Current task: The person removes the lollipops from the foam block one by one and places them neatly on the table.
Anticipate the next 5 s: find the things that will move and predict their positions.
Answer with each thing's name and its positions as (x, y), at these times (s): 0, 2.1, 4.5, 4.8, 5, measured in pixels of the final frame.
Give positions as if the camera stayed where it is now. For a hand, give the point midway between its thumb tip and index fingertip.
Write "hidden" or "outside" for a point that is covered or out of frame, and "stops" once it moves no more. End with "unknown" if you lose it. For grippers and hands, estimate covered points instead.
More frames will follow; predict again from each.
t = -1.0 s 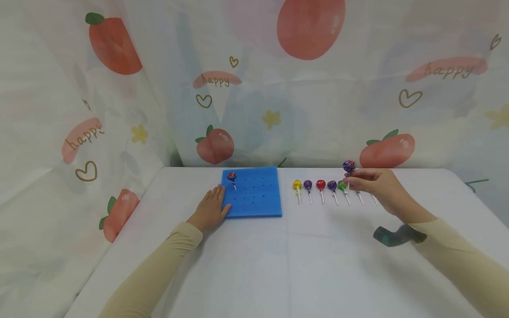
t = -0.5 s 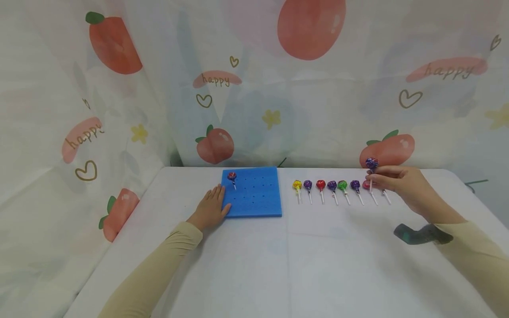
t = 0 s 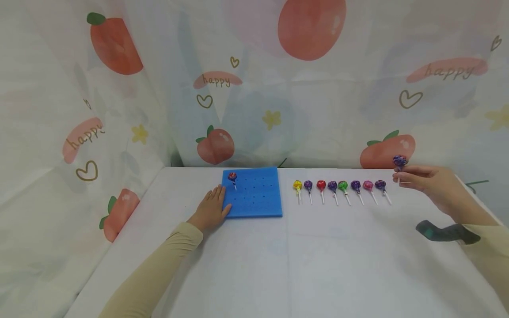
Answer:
purple multicolored wrapped lollipop: (400, 162) (396, 183) stops
right hand: (401, 175) (406, 191) unknown

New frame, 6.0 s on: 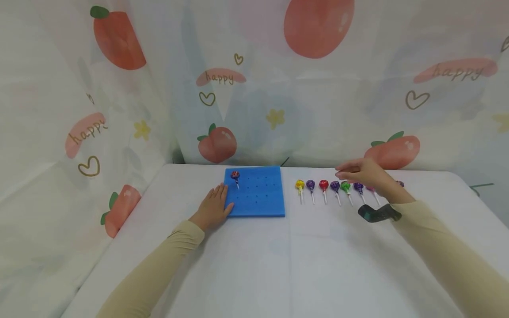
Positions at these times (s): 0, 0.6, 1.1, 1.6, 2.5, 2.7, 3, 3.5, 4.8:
right hand: (343, 174) (319, 173) (300, 176) (287, 177) (268, 179) (265, 180) (262, 182) (255, 184) (246, 185)

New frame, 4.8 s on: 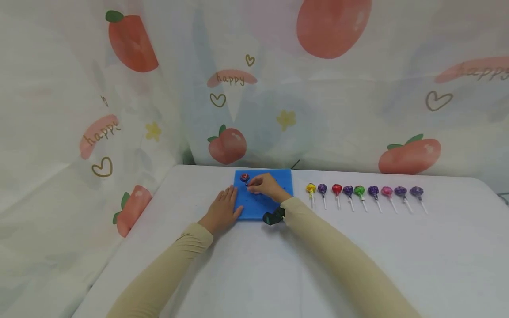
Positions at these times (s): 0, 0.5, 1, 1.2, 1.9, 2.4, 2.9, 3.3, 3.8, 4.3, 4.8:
purple and red wrapped lollipop: (245, 178) (245, 178) (245, 178) (246, 178) (249, 176) (254, 171) (257, 173) (261, 172) (284, 169) (312, 168) (345, 166)
right hand: (256, 187) (254, 186) (254, 185) (255, 185) (257, 181) (260, 178) (263, 179) (267, 180) (289, 179) (317, 180) (349, 177)

